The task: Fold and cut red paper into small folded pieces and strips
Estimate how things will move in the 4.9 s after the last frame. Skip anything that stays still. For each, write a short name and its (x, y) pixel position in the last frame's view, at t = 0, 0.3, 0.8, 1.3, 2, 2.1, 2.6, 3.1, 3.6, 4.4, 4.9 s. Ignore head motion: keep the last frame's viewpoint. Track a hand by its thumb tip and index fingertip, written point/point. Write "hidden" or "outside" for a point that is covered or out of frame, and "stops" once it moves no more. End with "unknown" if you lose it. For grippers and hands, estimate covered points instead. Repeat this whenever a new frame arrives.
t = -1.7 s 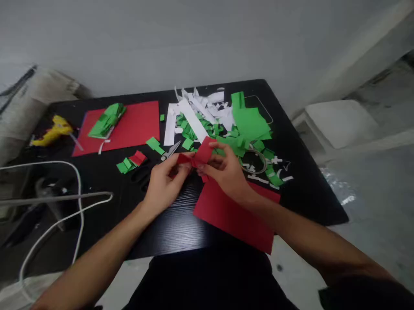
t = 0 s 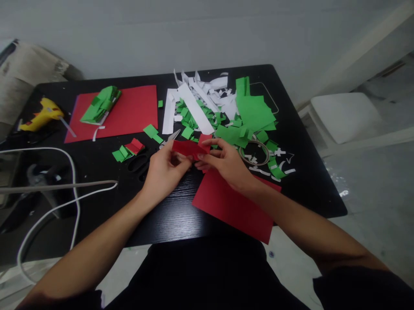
folded red paper strip: (194, 149) (195, 148) (197, 151) (202, 150) (206, 146) (205, 145) (203, 144) (199, 151) (202, 145) (196, 150) (196, 150)
left hand: (193, 158)/(190, 153) (194, 158)/(189, 154) (194, 159)/(191, 152) (196, 161)/(194, 152) (191, 163)/(195, 151) (188, 160)/(194, 150) (196, 160)/(191, 164) (190, 160)/(192, 165) (192, 163)/(192, 165) (192, 156)/(189, 165) (194, 156)/(192, 162)
right hand: (195, 155)/(205, 145) (195, 155)/(204, 145) (194, 157)/(204, 147) (197, 159)/(206, 146) (199, 157)/(206, 144) (198, 158)/(204, 144) (196, 159)/(207, 143) (197, 161)/(206, 143) stops

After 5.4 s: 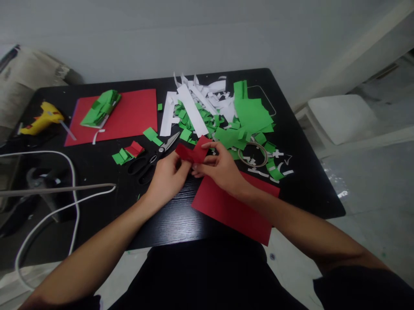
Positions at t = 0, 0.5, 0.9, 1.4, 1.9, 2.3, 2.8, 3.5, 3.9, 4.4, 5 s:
folded red paper strip: (195, 152) (201, 153) (200, 152) (199, 150) (200, 147) (200, 147) (202, 149) (198, 151) (197, 150) (197, 152) (201, 147)
left hand: (191, 159)/(189, 165) (191, 163)/(187, 166) (189, 164)/(187, 148) (191, 163)/(189, 148) (194, 165)/(191, 149) (194, 164)/(193, 150) (196, 167)/(195, 151) (189, 158)/(186, 148) (189, 159)/(183, 151) (190, 159)/(185, 159) (193, 156)/(191, 150)
right hand: (190, 165)/(203, 149) (202, 155)/(209, 137) (205, 150)/(208, 147) (203, 155)/(204, 146) (202, 157)/(198, 153) (204, 158)/(194, 153) (200, 158)/(196, 159) (200, 157)/(199, 158) (199, 159)/(196, 160) (199, 166)/(191, 166) (205, 155)/(199, 153)

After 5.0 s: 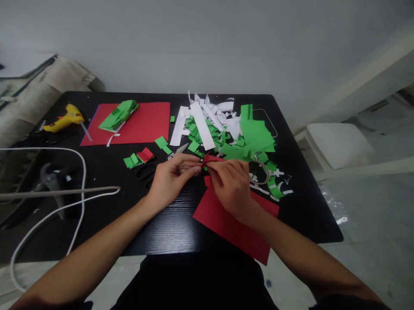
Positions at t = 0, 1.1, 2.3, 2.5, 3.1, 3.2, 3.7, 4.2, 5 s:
folded red paper strip: (210, 160) (205, 177) (200, 184) (197, 186) (196, 191) (196, 191) (197, 190) (197, 198) (199, 217)
left hand: (201, 168)/(200, 161) (190, 162)/(192, 167) (196, 182)/(194, 172) (194, 178)/(194, 171) (198, 178)/(196, 176) (199, 178)/(196, 177) (200, 177)/(196, 177) (191, 184)/(208, 187) (189, 197)/(194, 204)
right hand: (211, 167)/(207, 165) (224, 167)/(221, 159) (207, 168)/(203, 165) (203, 171)/(202, 167) (202, 177)/(202, 169) (202, 177)/(203, 169) (204, 174)/(203, 173) (199, 180)/(196, 176) (203, 202)/(193, 198)

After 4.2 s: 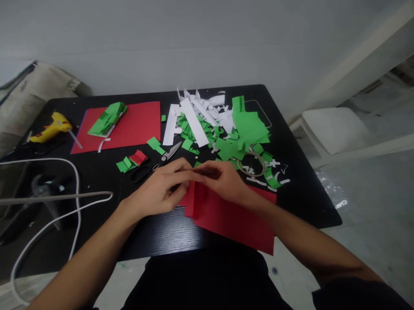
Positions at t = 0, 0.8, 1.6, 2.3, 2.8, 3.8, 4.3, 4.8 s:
folded red paper strip: (192, 196) (195, 215) (189, 222) (188, 220) (188, 220) (206, 193) (209, 186) (205, 189)
left hand: (186, 183)/(203, 184) (185, 197)/(190, 203) (186, 199)/(187, 205) (183, 197)/(186, 204) (182, 197)/(186, 202) (188, 187)/(193, 193) (198, 181)/(185, 192) (194, 179)/(192, 185)
right hand: (194, 178)/(191, 174) (200, 200)/(189, 197) (196, 205)/(193, 206) (196, 204)/(194, 205) (198, 202)/(194, 205) (196, 174)/(193, 175) (197, 172)/(198, 173) (199, 170)/(200, 171)

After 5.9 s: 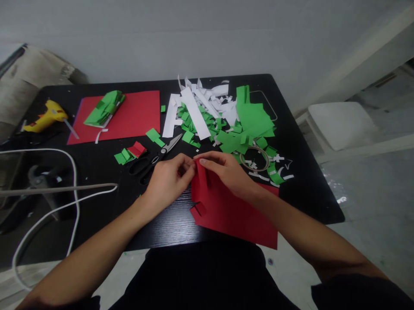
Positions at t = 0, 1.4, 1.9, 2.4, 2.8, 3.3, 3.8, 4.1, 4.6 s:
folded red paper strip: (199, 181) (187, 176) (183, 178) (186, 171) (190, 155) (200, 148) (203, 155) (203, 158) (206, 160)
left hand: (196, 165)/(194, 169) (195, 179)/(191, 177) (201, 182)/(188, 180) (195, 176)/(191, 170) (192, 166)/(194, 165) (192, 165)/(194, 164) (190, 171)/(197, 170) (192, 171)/(190, 152) (191, 178)/(194, 168)
right hand: (199, 160)/(193, 159) (200, 163)/(195, 166) (199, 169)/(195, 170) (204, 170)/(197, 158) (193, 174)/(197, 149) (198, 166)/(198, 141) (201, 176)/(196, 172) (201, 169)/(198, 171) (203, 174)/(199, 177)

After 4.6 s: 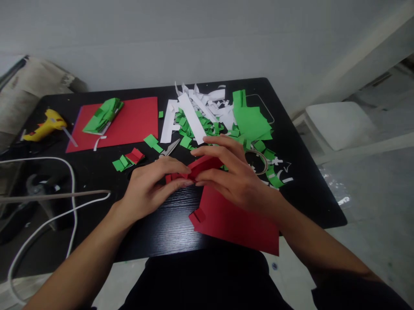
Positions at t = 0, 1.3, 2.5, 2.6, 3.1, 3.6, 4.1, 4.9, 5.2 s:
folded red paper strip: (203, 166) (190, 179) (194, 176) (194, 176) (194, 168) (190, 176) (189, 179) (197, 169) (196, 169)
left hand: (189, 184)/(191, 175) (193, 177)/(197, 171) (195, 180)/(197, 174) (194, 179)/(196, 173) (194, 177)/(196, 171) (195, 172)/(193, 167) (196, 170)/(193, 168) (192, 176)/(199, 169) (192, 175)/(195, 171)
right hand: (200, 180)/(196, 184) (197, 183)/(197, 182) (198, 184)/(198, 182) (197, 181)/(198, 182) (202, 173)/(198, 178) stops

